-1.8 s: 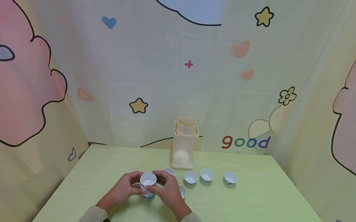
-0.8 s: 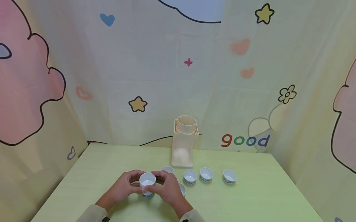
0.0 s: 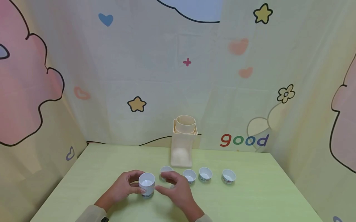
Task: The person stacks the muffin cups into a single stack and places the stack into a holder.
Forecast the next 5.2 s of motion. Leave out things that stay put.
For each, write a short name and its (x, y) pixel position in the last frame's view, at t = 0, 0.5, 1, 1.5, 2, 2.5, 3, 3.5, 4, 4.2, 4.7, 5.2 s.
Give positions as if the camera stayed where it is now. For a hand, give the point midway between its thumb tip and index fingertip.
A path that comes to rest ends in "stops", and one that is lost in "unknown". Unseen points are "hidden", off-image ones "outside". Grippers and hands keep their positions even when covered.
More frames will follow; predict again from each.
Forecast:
white muffin cup with blue pattern: (180, 190) (180, 190) (180, 190) (178, 191) (178, 190) (178, 190) (177, 190) (177, 191) (175, 189) (174, 187) (172, 184) (168, 181)
right hand: (161, 176) (174, 177) (179, 182) (179, 185) (179, 184) (179, 184) (179, 184) (179, 184) (177, 182) (176, 181) (173, 178) (171, 174)

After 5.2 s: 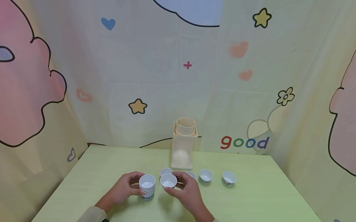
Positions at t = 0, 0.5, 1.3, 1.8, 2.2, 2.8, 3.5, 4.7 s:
white muffin cup with blue pattern: (169, 182) (163, 178) (155, 174) (152, 175) (150, 175) (148, 178) (147, 180) (147, 182)
right hand: (171, 176) (166, 172) (159, 169) (156, 170) (154, 170) (152, 172) (152, 173) (152, 176)

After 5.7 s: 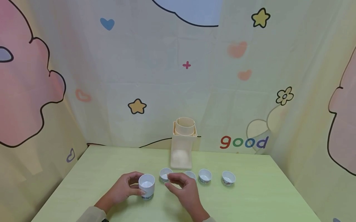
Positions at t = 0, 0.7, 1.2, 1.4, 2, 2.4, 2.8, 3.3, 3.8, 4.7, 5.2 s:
white muffin cup with blue pattern: (228, 179) (228, 179) (228, 179) (228, 179) (228, 179) (229, 178) (228, 178) (229, 178) (228, 178) (218, 175) (211, 175)
right hand: (169, 175) (203, 166) (221, 163) (224, 163) (227, 169) (226, 171) (226, 172) (226, 172) (226, 171) (215, 168) (209, 168)

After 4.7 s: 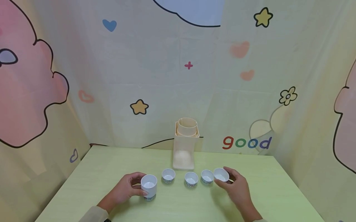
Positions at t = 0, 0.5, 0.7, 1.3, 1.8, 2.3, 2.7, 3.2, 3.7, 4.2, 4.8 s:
white muffin cup with blue pattern: (221, 176) (214, 176) (210, 176) (201, 177) (192, 177) (182, 175) (173, 175) (166, 173) (160, 173) (155, 174) (150, 176)
right hand: (218, 169) (211, 169) (208, 170) (200, 171) (192, 172) (182, 171) (175, 171) (169, 168) (163, 168) (158, 168) (154, 169)

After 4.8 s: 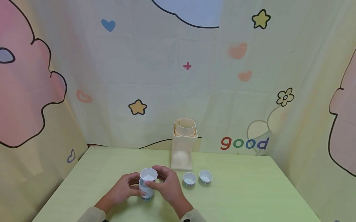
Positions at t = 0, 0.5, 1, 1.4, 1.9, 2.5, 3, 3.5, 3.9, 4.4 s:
right hand: (153, 170) (151, 171) (151, 174) (151, 175) (151, 176) (154, 177) (167, 178) (191, 171) (203, 165) (205, 170)

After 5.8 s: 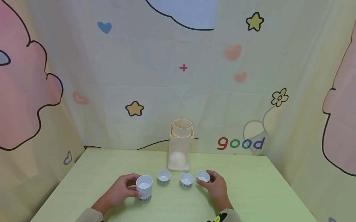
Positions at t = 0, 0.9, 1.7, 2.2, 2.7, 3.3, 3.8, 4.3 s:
white muffin cup with blue pattern: (203, 178) (204, 177) (205, 178) (206, 180) (204, 180) (200, 180) (195, 180) (190, 179)
right hand: (202, 171) (202, 171) (204, 172) (204, 172) (202, 173) (198, 174) (194, 174) (190, 173)

